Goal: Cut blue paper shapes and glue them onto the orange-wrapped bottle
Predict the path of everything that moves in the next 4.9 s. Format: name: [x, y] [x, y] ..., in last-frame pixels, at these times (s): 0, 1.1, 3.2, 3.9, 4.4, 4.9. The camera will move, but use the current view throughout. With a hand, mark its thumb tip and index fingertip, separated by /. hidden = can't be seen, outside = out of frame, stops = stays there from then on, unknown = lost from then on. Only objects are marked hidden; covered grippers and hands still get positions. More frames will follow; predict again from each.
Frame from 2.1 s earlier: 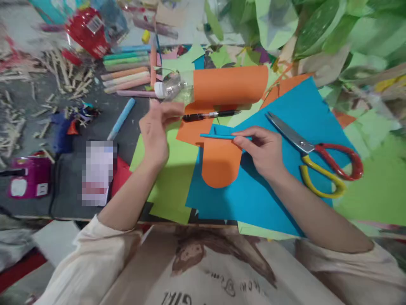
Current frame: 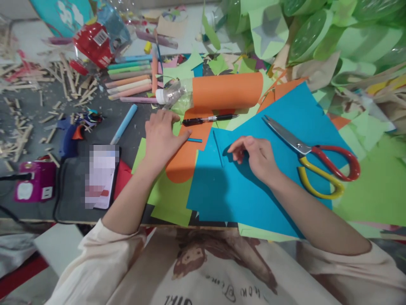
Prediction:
rounded orange paper cutout: [199, 125] [222, 147] [270, 121] [274, 122] stops
dark blue hot glue gun: [72, 131] [72, 131] [74, 76] [179, 122] [182, 124] [183, 125]
left hand: [186, 131]/[180, 126] [220, 156]/[210, 154] [96, 112]/[80, 103] [181, 137]/[166, 130] [182, 141]/[168, 133] [182, 143]/[169, 132]
right hand: [246, 137]/[229, 158] [223, 163]/[221, 159] [245, 124]/[244, 149] stops

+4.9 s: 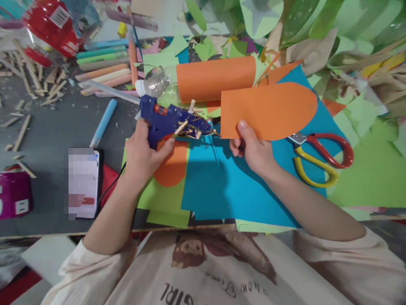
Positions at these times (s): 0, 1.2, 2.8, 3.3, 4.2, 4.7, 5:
rounded orange paper cutout with blue strip: [172, 167] [172, 167] [172, 167] [172, 167] [172, 167] [172, 167] [162, 168]
rounded orange paper cutout: [268, 112] [258, 118] [269, 112] [297, 102] [292, 105] [303, 101] [300, 101]
dark blue hot glue gun: [169, 121] [153, 110] [35, 129] [40, 138] stops
lime green paper sheet: [162, 197] [162, 197] [162, 197] [162, 197] [162, 197] [156, 212] [161, 202]
left hand: [171, 141]/[155, 129] [159, 129]/[146, 125] [56, 136]/[38, 142] [171, 152]/[173, 136] [116, 169]/[116, 165] [201, 181]/[197, 150] [158, 164]/[156, 143]
right hand: [240, 116]/[238, 147] [232, 128]/[239, 150] [242, 117]/[241, 144] [270, 101]/[258, 134] [263, 103]/[254, 135] [285, 93]/[255, 124] [284, 96]/[245, 122]

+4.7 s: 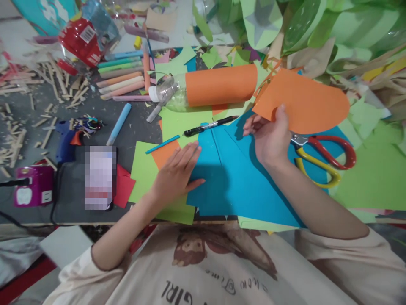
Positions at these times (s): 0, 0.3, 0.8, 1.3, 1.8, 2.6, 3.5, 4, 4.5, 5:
rounded orange paper cutout with blue strip: [165, 154] [170, 164] [170, 151] [163, 154] stops
rounded orange paper cutout: [301, 103] [298, 103] [298, 103] [301, 102] [300, 102] [300, 106] [281, 116] [272, 115] [251, 123] [251, 127]
thin blue paper strip: [218, 147] [218, 147] [218, 147] [218, 147] [218, 147] hidden [236, 156] [202, 126] [208, 134] [208, 132]
orange-wrapped plastic bottle: [207, 87] [207, 87] [207, 87] [207, 73] [203, 43] stops
large blue paper sheet: [254, 175] [254, 175] [254, 175] [254, 175] [254, 175] [261, 166] [250, 181] stops
lime green paper sheet: [164, 204] [168, 196] [164, 191] [170, 198] stops
left hand: [205, 178]/[202, 149] [167, 162]/[165, 142] [150, 143]/[146, 139] [202, 110]/[216, 95] [193, 122]/[197, 111] [236, 200]/[262, 187] [235, 174]/[234, 153] [213, 126]/[208, 125] [210, 132]/[209, 122] [211, 133]/[207, 123]
right hand: [284, 96]/[257, 124] [283, 99]/[248, 122] [282, 96]/[245, 123] [281, 100]/[251, 105] [281, 100]/[250, 106] [277, 103]/[246, 112] [269, 109]/[236, 126] [257, 111]/[230, 134] [228, 132]/[224, 149] [226, 133]/[223, 150]

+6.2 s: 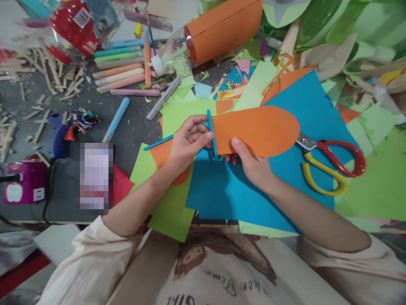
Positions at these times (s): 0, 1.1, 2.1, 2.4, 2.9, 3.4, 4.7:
rounded orange paper cutout: [256, 132] [255, 134] [227, 148] [220, 167] [215, 163] stops
thin blue paper strip: [212, 133] [212, 133] [212, 129] [221, 147] [221, 143] [221, 144] [223, 139]
left hand: [218, 136]/[208, 123] [221, 137]/[215, 123] [215, 140]/[202, 124] [213, 150]/[219, 133] [224, 152]/[217, 130] [224, 148]/[219, 146] [222, 143]/[219, 140]
right hand: [231, 136]/[228, 152] [230, 138]/[225, 153] [261, 127]/[227, 136] [233, 151]/[223, 146] [223, 144]/[225, 145] [222, 147]/[223, 147] [224, 141]/[224, 140]

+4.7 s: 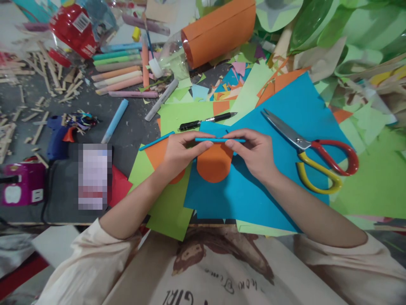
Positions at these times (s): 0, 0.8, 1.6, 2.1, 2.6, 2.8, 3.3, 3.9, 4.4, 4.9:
left hand: [218, 143]/[216, 141] [218, 146]/[218, 142] [217, 142]/[217, 140] [215, 139]/[213, 138] [217, 143]/[215, 140] [216, 144]/[216, 139] [216, 143]/[217, 139] [217, 148]/[220, 151] [195, 122]/[195, 131] [167, 115]/[189, 138]
right hand: [221, 142]/[220, 141] [218, 146]/[217, 142] [219, 145]/[214, 140] [223, 146]/[217, 127] [222, 142]/[220, 138] [222, 140]/[219, 138] [223, 140]/[218, 138] [224, 138]/[220, 135] [224, 138]/[221, 134] [221, 143]/[217, 141]

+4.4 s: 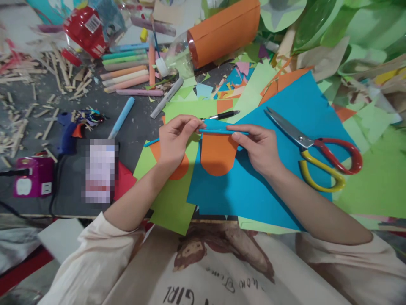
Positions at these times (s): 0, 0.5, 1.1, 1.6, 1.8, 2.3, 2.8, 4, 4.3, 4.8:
rounded orange paper cutout: [218, 154] [218, 160] [218, 163] [223, 167] [222, 167] [211, 160] [207, 155] [175, 156] [164, 141] [163, 145]
thin blue paper strip: [223, 131] [219, 139] [219, 141] [218, 143] [219, 141] [218, 136] [211, 127] [169, 135] [156, 125] [155, 125]
left hand: [200, 117]/[199, 128] [173, 110]/[193, 134] [215, 136]/[211, 142] [223, 148]/[217, 142] [221, 145]/[217, 144] [215, 136]/[213, 137] [203, 127]/[202, 130] [198, 269]/[205, 249] [181, 175]/[184, 151] [201, 199]/[210, 182]
right hand: [227, 134]/[224, 131] [224, 139]/[221, 137] [220, 142]/[216, 141] [221, 143]/[217, 145] [221, 142]/[220, 143] [225, 137]/[232, 137] [239, 125]/[227, 140] [217, 184]/[211, 168] [227, 209]/[222, 177] [262, 167]/[255, 161]

